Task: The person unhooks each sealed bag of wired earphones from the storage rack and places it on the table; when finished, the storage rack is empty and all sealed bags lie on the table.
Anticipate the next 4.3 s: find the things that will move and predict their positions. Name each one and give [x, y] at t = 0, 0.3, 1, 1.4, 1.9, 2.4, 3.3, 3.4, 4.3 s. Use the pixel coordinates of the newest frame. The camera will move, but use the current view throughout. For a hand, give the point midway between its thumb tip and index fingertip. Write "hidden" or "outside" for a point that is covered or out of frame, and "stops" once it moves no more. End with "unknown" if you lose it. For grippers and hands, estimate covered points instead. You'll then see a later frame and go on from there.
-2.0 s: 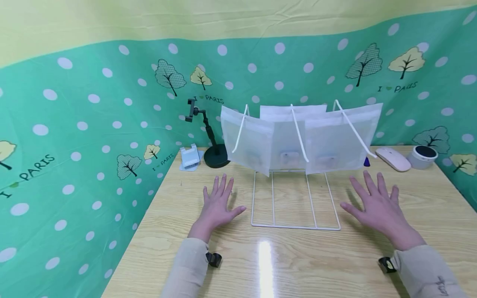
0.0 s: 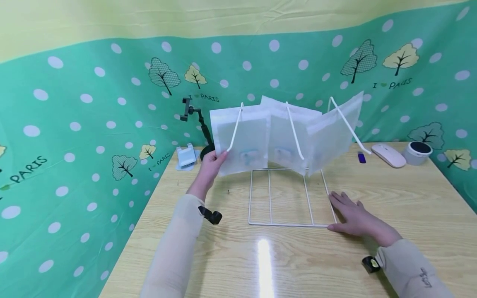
white sealed earphone bag: [242, 141] [241, 141] [236, 159] [234, 171] [232, 182] [190, 182] [214, 192] [216, 194] [224, 201]
left hand: [225, 152] [222, 152] [218, 172] [216, 185] [211, 200] [173, 202] [192, 195] [195, 195] [198, 196]

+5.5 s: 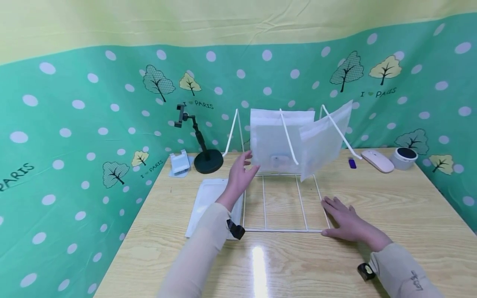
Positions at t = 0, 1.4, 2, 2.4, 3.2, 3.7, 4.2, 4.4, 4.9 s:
white sealed earphone bag: [279, 143] [282, 150] [284, 159] [287, 169] [290, 190] [245, 185] [144, 180] [149, 194] [161, 209]
left hand: [252, 158] [263, 164] [260, 176] [261, 188] [256, 214] [206, 205] [118, 195] [120, 200] [133, 207]

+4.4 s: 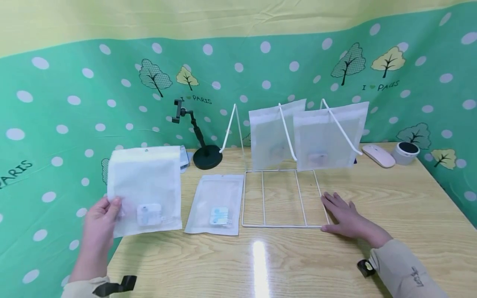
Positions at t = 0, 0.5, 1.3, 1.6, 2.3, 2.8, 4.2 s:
white sealed earphone bag: [146, 191] [159, 206] [168, 209] [163, 209] stops
left hand: [117, 197] [132, 203] [150, 202] [197, 197] [248, 212] stops

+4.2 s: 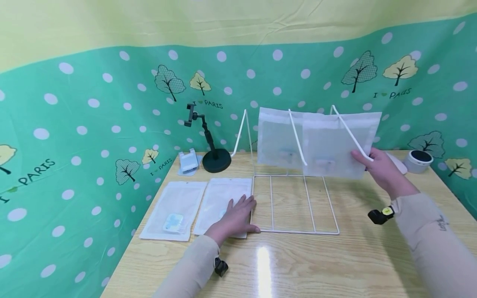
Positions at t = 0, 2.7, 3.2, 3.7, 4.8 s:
white sealed earphone bag: [338, 146] [393, 203] [382, 208] [370, 213] [360, 214]
right hand: [350, 150] [418, 204] unknown

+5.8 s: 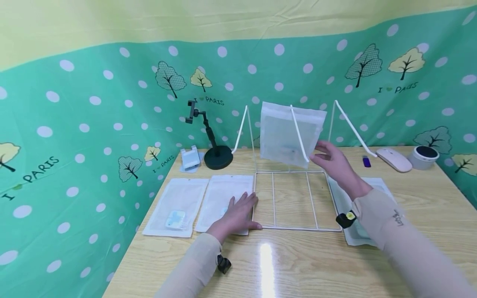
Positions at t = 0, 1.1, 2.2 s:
white sealed earphone bag: [291, 135] [291, 143] [300, 166]
right hand: [313, 147] [309, 151] [322, 171]

